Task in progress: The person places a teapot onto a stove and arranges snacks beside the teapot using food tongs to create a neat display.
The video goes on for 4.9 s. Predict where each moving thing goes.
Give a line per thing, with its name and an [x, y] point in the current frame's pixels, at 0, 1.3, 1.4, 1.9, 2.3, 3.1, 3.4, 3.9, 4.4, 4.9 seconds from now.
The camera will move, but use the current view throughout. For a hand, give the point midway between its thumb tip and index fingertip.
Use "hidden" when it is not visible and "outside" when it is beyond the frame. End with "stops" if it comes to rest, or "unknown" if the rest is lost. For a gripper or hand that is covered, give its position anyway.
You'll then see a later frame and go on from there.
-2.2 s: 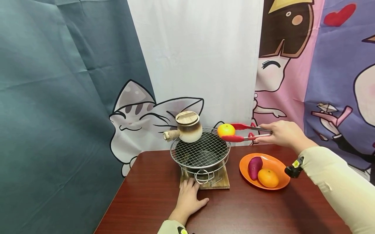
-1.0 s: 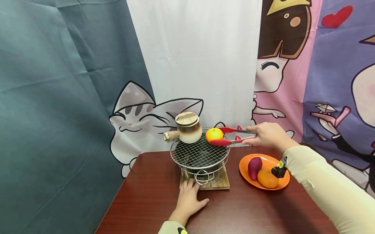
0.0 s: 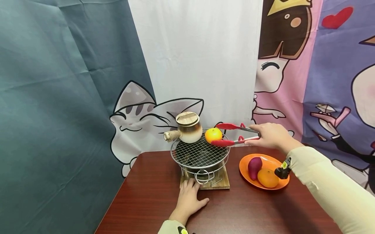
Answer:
red-tipped metal tongs: [240, 142] [295, 162] [295, 165] [296, 177] [296, 186] [296, 189] [296, 186] [294, 175] [289, 165] [279, 157]
orange tangerine: [268, 178] [268, 178] [268, 178] [268, 178] [268, 178] [268, 178] [268, 175] [266, 165] [260, 156] [251, 149]
right hand: [248, 135] [308, 157] [307, 161] [308, 173] [308, 181] [308, 187] [308, 184] [307, 172] [300, 162] [291, 154]

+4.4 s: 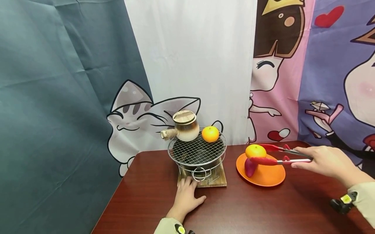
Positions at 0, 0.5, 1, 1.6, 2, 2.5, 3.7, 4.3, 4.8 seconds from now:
red-tipped metal tongs: [284, 162] [275, 154] [267, 150] [256, 147] [248, 148] [240, 152] [239, 151] [262, 151] [273, 161]
orange tangerine: [256, 153] [247, 146] [239, 142] [228, 139] [220, 142] [214, 146] stops
right hand: [295, 158] [286, 151] [278, 146] [266, 143] [258, 143] [249, 147] [248, 145] [272, 146] [283, 154]

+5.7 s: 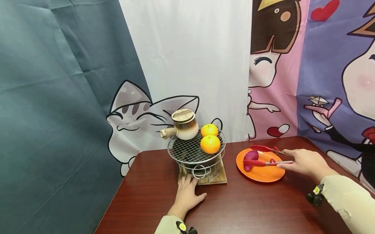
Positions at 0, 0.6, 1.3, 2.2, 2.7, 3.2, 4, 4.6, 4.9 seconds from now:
red-tipped metal tongs: [271, 164] [274, 164] [274, 163] [264, 169] [263, 169] [263, 164] [257, 138] [246, 131] [240, 130]
purple sweet potato: [250, 159] [253, 159] [252, 161] [249, 159] [249, 160] [248, 156] [239, 129] [226, 121] [218, 120]
right hand: [280, 159] [284, 160] [290, 161] [280, 168] [276, 168] [276, 165] [270, 137] [258, 129] [252, 127]

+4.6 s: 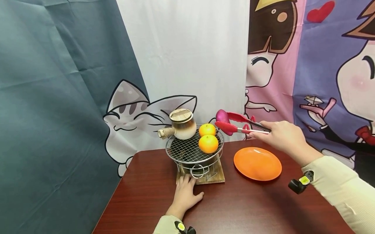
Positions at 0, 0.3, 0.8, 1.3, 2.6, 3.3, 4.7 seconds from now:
red-tipped metal tongs: [244, 131] [238, 129] [226, 133] [211, 141] [198, 149] stops
purple sweet potato: [224, 121] [217, 120] [203, 124] [190, 133] [182, 145] [184, 145] [185, 147]
right hand: [255, 129] [250, 127] [238, 129] [222, 135] [208, 146] stops

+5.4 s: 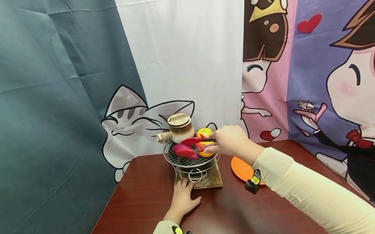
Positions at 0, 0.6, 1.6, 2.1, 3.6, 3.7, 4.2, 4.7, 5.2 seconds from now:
red-tipped metal tongs: [198, 150] [199, 152] [205, 143] [230, 136] [274, 150] [275, 153] [281, 159] [287, 163] [289, 163]
right hand: [208, 148] [209, 151] [217, 141] [240, 132] [286, 153] [287, 155] [296, 163] [302, 166] [303, 169]

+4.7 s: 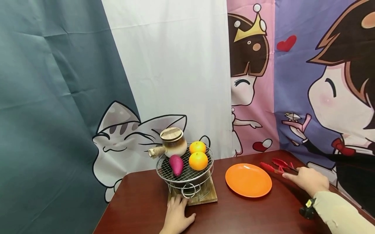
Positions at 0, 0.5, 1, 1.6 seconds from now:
red-tipped metal tongs: [279, 172] [281, 172] [281, 175] [283, 178]
right hand: [293, 175] [295, 177] [295, 181] [296, 185]

